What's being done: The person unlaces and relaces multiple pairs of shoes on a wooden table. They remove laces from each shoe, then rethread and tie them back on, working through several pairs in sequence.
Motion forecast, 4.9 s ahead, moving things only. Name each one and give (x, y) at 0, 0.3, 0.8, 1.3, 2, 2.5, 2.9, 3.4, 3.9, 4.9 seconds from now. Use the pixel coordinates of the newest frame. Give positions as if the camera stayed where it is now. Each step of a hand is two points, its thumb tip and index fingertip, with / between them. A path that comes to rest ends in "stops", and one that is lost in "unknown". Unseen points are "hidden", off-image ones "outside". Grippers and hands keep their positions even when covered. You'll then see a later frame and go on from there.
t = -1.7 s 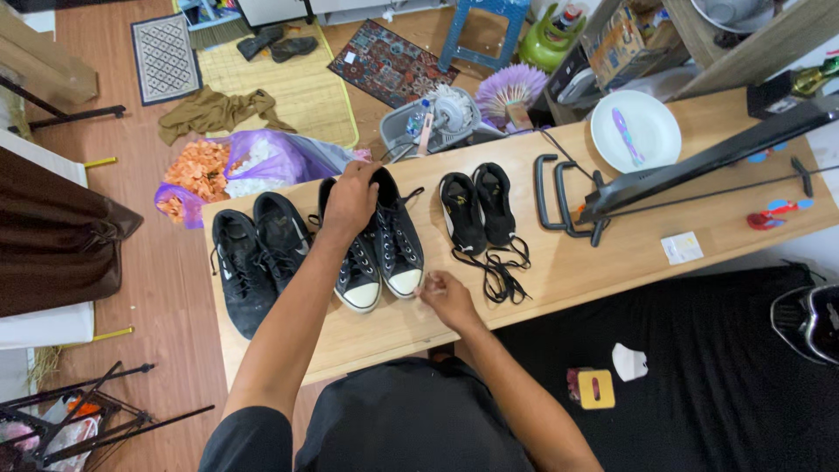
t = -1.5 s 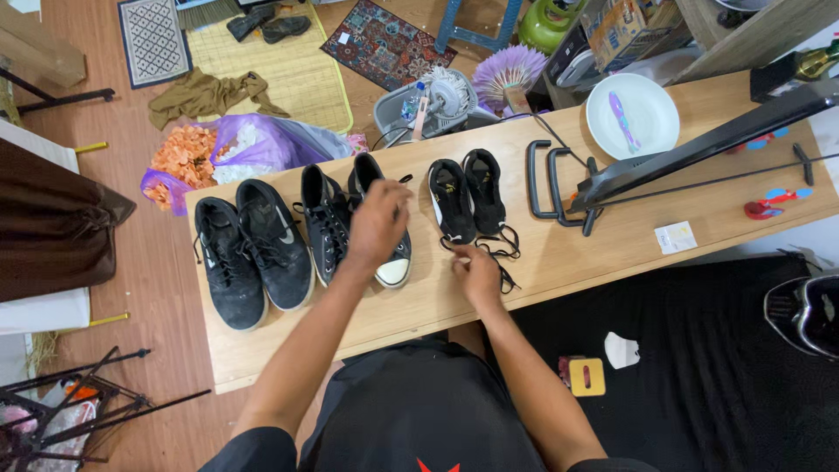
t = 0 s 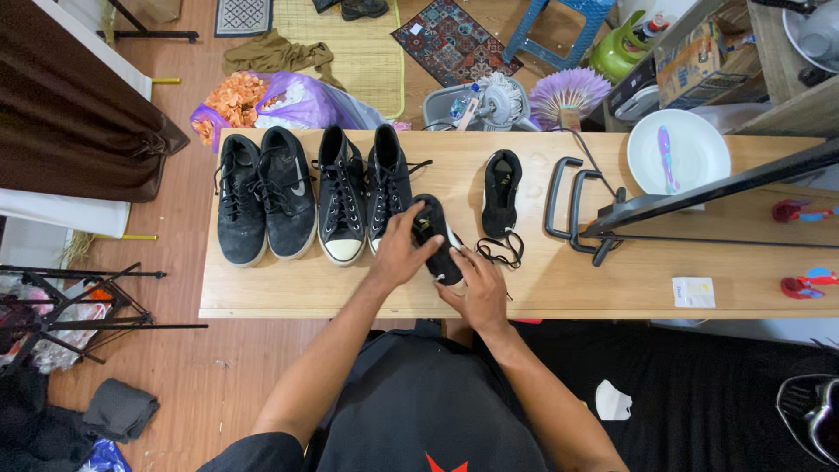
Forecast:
small black Puma shoe: (437, 241) (439, 246) (439, 251) (439, 259) (439, 244) (442, 215) (412, 192) (418, 200) (412, 204) (432, 200)
black shoelace: (488, 250) (488, 250) (468, 261) (470, 261) (410, 254) (409, 264) (437, 252) (439, 248) (442, 232) (434, 277)
left hand: (441, 238)/(419, 198) (431, 252)/(419, 227) (435, 253)/(431, 232) (467, 232)/(466, 226) (403, 226)/(403, 223) (403, 234)/(402, 202) (393, 207)/(393, 167) (395, 226)/(404, 184) (393, 225)/(397, 181) (434, 208)/(433, 208)
right hand: (438, 286)/(452, 250) (446, 296)/(457, 264) (472, 246)/(474, 243) (475, 229)/(476, 227) (442, 248)/(461, 233) (462, 203)/(455, 195) (469, 175)/(465, 150) (433, 174)/(439, 160) (459, 140)/(456, 132) (447, 204)/(460, 184)

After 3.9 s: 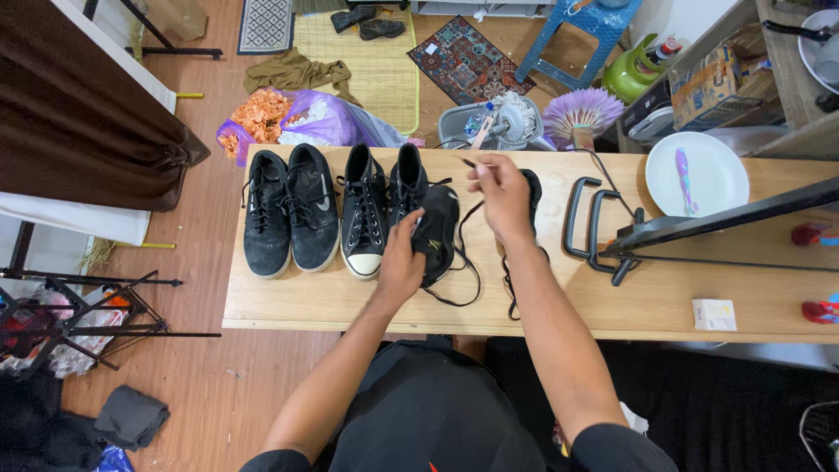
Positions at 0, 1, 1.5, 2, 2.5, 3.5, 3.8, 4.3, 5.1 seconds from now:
small black Puma shoe: (435, 232) (457, 230) (450, 229) (450, 229) (450, 229) (464, 229) (461, 234) (468, 242) (461, 239)
black shoelace: (463, 260) (455, 304) (465, 291) (463, 296) (462, 292) (467, 297) (468, 300) stops
left hand: (414, 251)/(420, 209) (454, 235)/(453, 235) (444, 228)/(442, 222) (452, 231)/(449, 225) (451, 229)/(448, 223) (462, 239)/(452, 232) (459, 237)/(448, 216) (461, 234)/(446, 216) (450, 231)/(450, 218)
right hand: (480, 169)/(477, 162) (469, 233)/(482, 212) (505, 215)/(508, 209) (460, 229)/(467, 223) (488, 221)/(484, 204) (482, 219)/(476, 213) (480, 219)/(474, 212) (488, 214)/(480, 213) (472, 217)/(465, 216)

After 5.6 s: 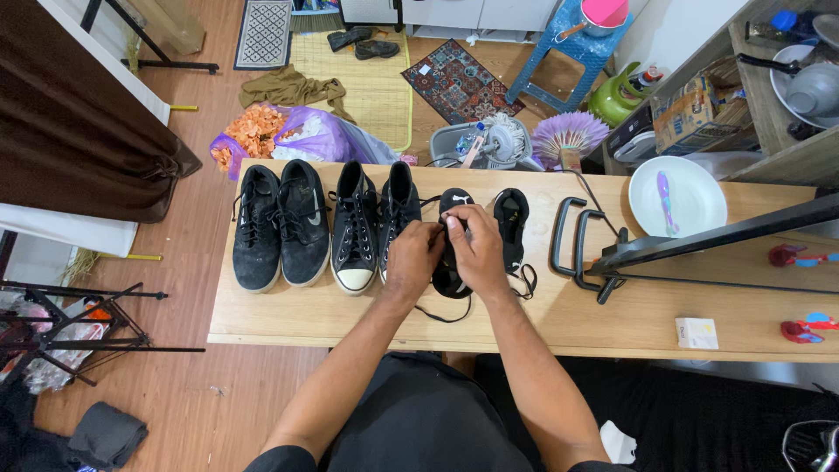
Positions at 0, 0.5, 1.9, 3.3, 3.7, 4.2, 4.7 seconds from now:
small black Puma shoe: (452, 241) (452, 235) (452, 228) (449, 232) (448, 235) (447, 242) (432, 231)
left hand: (440, 237)/(438, 227) (441, 224)/(438, 223) (451, 239)/(449, 210) (449, 243)/(449, 223) (448, 245)/(443, 222) (445, 250)/(440, 229) (414, 207)/(421, 219)
right hand: (450, 219)/(449, 216) (453, 223)/(454, 218) (465, 226)/(463, 222) (463, 233)/(476, 224) (462, 233)/(484, 230) (456, 233)/(479, 232) (445, 247)/(467, 213)

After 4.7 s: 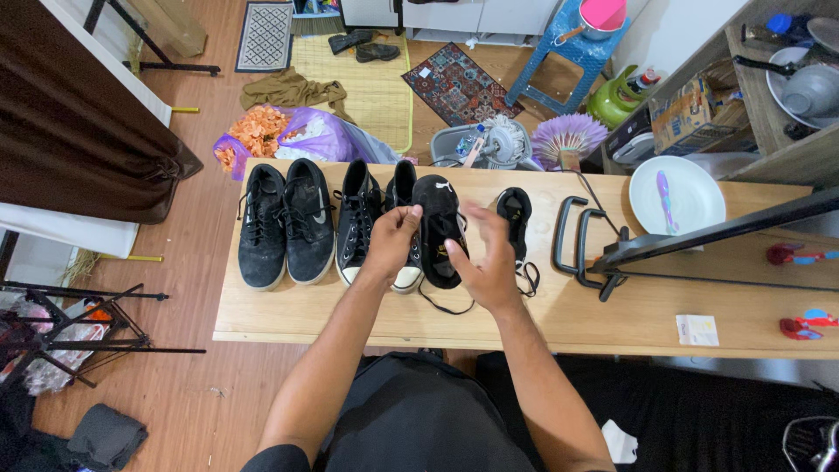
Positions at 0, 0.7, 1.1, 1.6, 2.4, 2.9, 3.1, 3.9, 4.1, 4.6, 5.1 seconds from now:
small black Puma shoe: (438, 231) (457, 227) (461, 236) (441, 253) (451, 255) (451, 255) (451, 255) (451, 255) (447, 249) (450, 241) (452, 241)
black shoelace: (448, 305) (441, 287) (393, 201) (466, 241) (482, 223) (488, 194) (487, 192) (482, 223) (481, 223) (484, 216) (488, 215)
left hand: (420, 208)/(426, 220) (366, 189)/(373, 196) (247, 166)/(260, 170) (367, 188)/(367, 190) (397, 163)/(396, 166) (507, 151)/(496, 145) (513, 150)/(504, 144) (386, 236)/(374, 219) (441, 251)/(429, 237) (434, 242)/(432, 236) (438, 244)/(436, 236)
right hand: (451, 246)/(473, 213) (481, 238)/(479, 221) (486, 238)/(485, 226) (460, 261)/(462, 251) (519, 198)/(507, 177) (511, 163)/(515, 149) (509, 158)/(516, 153) (499, 234)/(501, 229) (478, 239)/(482, 234) (457, 242)/(461, 239) (451, 241)/(456, 240)

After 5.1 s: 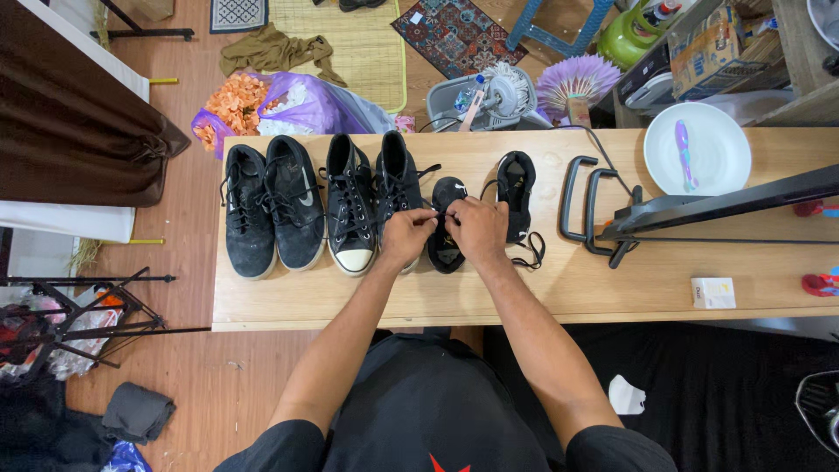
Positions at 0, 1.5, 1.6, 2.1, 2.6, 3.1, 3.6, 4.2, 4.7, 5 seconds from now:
small black Puma shoe: (447, 224) (458, 234) (457, 235) (453, 240) (460, 236) (458, 237) (460, 233) (469, 234) stops
black shoelace: (486, 187) (450, 219) (450, 220) (437, 214) (371, 196) (384, 228) (414, 229) (385, 203) (405, 248) (448, 198)
left hand: (434, 222)/(432, 213) (444, 223)/(445, 221) (445, 220)/(445, 220) (426, 210)/(426, 207) (245, 159)/(256, 166) (324, 226)/(329, 225) (414, 208)/(418, 204) (322, 200)/(299, 198) (398, 205)/(392, 192) (445, 177)/(452, 174)
right hand: (448, 219)/(452, 218) (455, 227)/(457, 222) (457, 226)/(458, 220) (477, 237)/(472, 225) (479, 237)/(484, 228) (476, 236)/(477, 225) (479, 230)/(481, 225) (490, 223)/(491, 220) (483, 224)/(486, 219) (480, 226)/(485, 219)

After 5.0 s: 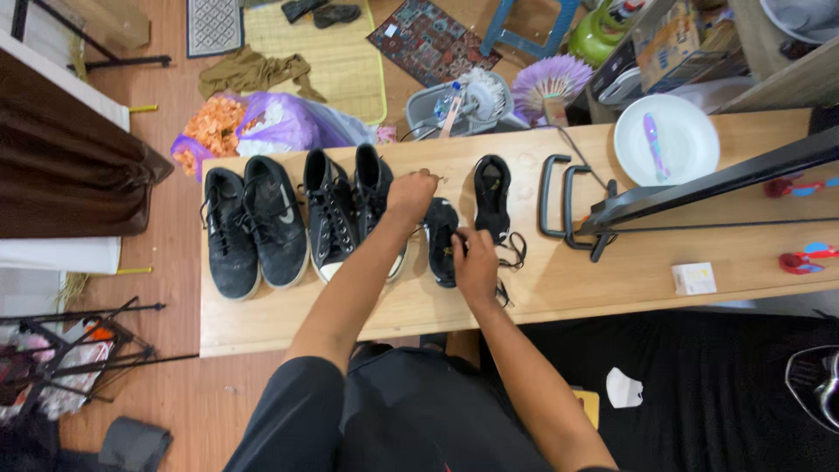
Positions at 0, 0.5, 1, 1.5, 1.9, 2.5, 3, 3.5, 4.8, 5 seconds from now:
small black Puma shoe: (443, 241) (448, 242) (442, 223) (440, 228) (438, 235) (441, 227) (431, 228) (436, 249) (423, 251) (421, 250)
black shoelace: (426, 210) (442, 190) (449, 221) (455, 220) (452, 229) (440, 250) (434, 254) (435, 242) (413, 243) (412, 243)
left hand: (422, 190)/(428, 186) (451, 181)/(446, 176) (449, 229)/(444, 218) (444, 229)/(438, 221) (444, 236)/(440, 227) (446, 263)/(441, 244) (439, 263)/(434, 248) (436, 261)/(421, 242) (407, 249)/(407, 239) (401, 249)/(405, 239)
right hand: (456, 237)/(461, 229) (468, 226)/(464, 226) (474, 219)/(463, 216) (467, 229)/(458, 222) (460, 240)/(458, 230) (456, 240)/(449, 244) (447, 242)/(448, 243) (463, 214)/(465, 215) (419, 244)/(418, 237) (421, 246)/(422, 243)

